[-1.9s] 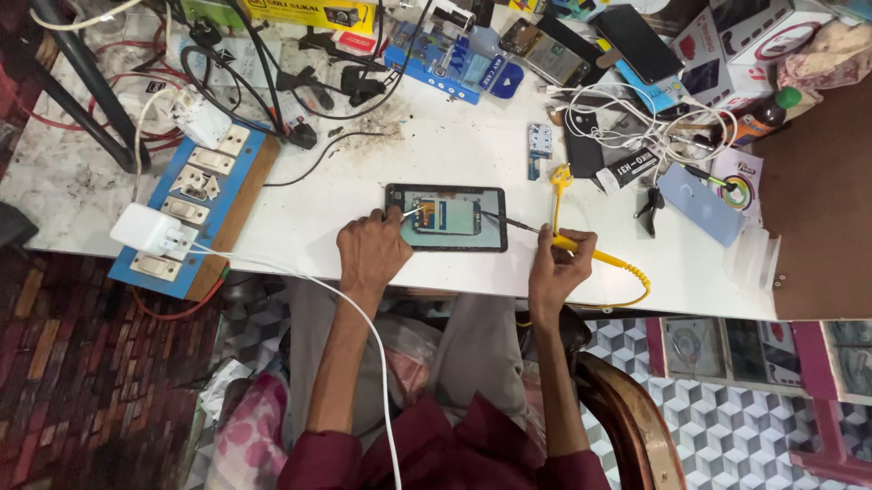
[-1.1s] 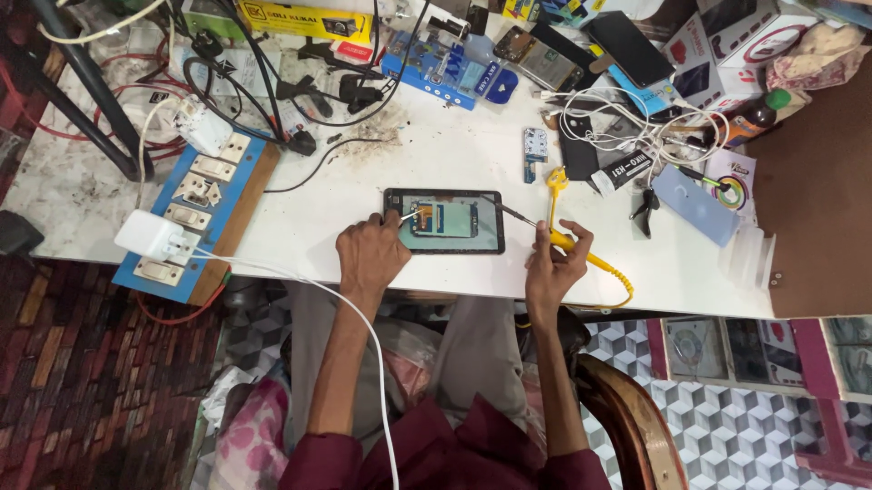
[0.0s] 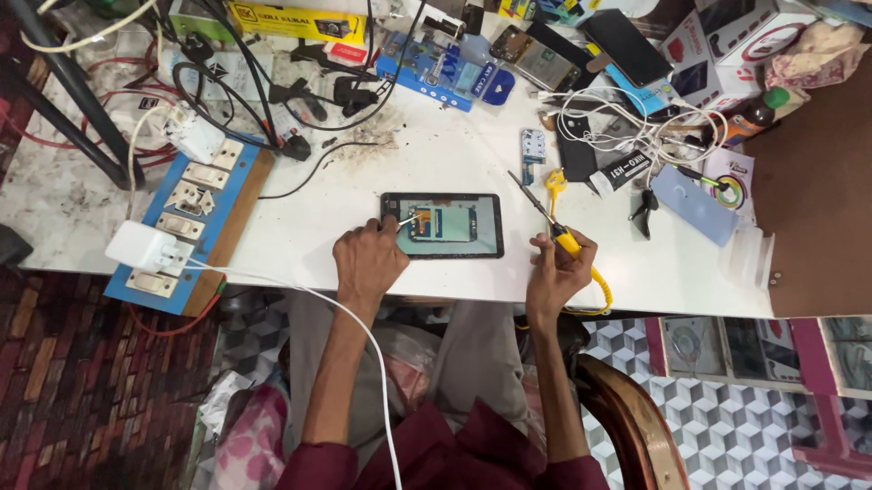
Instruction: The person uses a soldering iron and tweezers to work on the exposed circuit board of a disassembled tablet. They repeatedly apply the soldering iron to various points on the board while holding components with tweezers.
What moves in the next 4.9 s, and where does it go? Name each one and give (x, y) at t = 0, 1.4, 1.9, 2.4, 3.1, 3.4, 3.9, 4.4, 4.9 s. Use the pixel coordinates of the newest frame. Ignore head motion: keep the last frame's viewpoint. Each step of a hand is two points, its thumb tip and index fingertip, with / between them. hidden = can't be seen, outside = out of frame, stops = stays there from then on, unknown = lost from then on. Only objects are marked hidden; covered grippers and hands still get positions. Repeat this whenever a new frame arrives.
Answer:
left hand: (384, 242)/(386, 233) (384, 241)/(386, 228) (383, 242)/(384, 230) (383, 240)/(385, 225) (381, 239)/(384, 228) (384, 239)/(386, 220) stops
right hand: (549, 234)/(565, 231) (554, 231)/(571, 228) (566, 230)/(564, 233) (567, 231)/(570, 235) (551, 229)/(562, 238) (549, 233)/(559, 242) (553, 233)/(564, 242) (553, 236)/(565, 244) (540, 234)/(554, 242)

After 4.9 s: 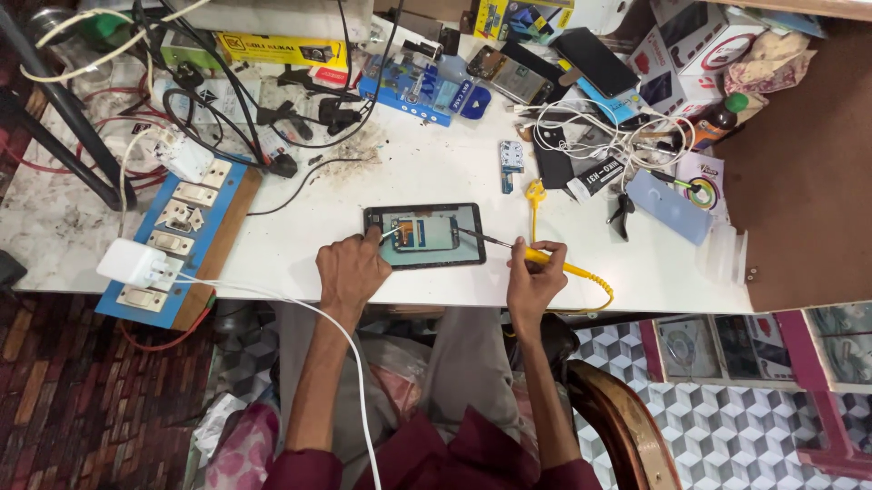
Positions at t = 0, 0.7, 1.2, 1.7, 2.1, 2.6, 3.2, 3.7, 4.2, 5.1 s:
left hand: (368, 253)/(372, 232) (370, 247)/(369, 244) (378, 230)/(372, 248) (376, 227)/(370, 240) (375, 235)/(369, 250) (372, 236)/(369, 248) (371, 236)/(369, 243) (372, 235)/(368, 245) (375, 249)/(372, 253) (380, 250)/(374, 260)

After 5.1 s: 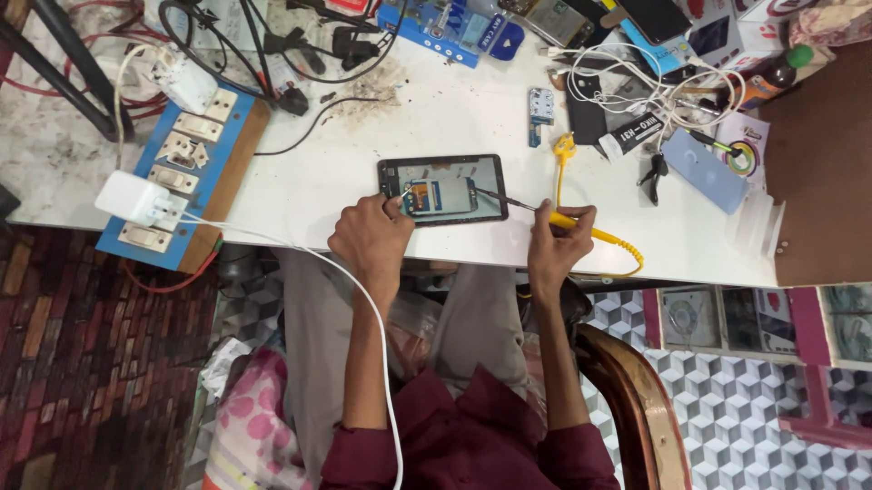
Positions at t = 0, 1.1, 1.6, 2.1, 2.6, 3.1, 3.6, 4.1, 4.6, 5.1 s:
metal tweezers: (402, 196) (413, 189) (411, 189) (411, 178) (413, 179) (419, 179) (418, 181) (415, 179) (421, 182) (418, 190)
small display board with orange flex cable: (440, 196) (448, 192) (447, 191) (449, 182) (449, 182) (451, 183) (450, 184) (449, 184) (453, 181) (452, 191)
left hand: (394, 201)/(387, 211) (410, 196)/(405, 203) (407, 192)/(405, 201) (407, 180)/(406, 184) (410, 181)/(408, 189) (418, 183)/(411, 194) (417, 183)/(410, 193) (416, 183)/(410, 192) (418, 190)/(414, 190) (413, 194)/(409, 197)

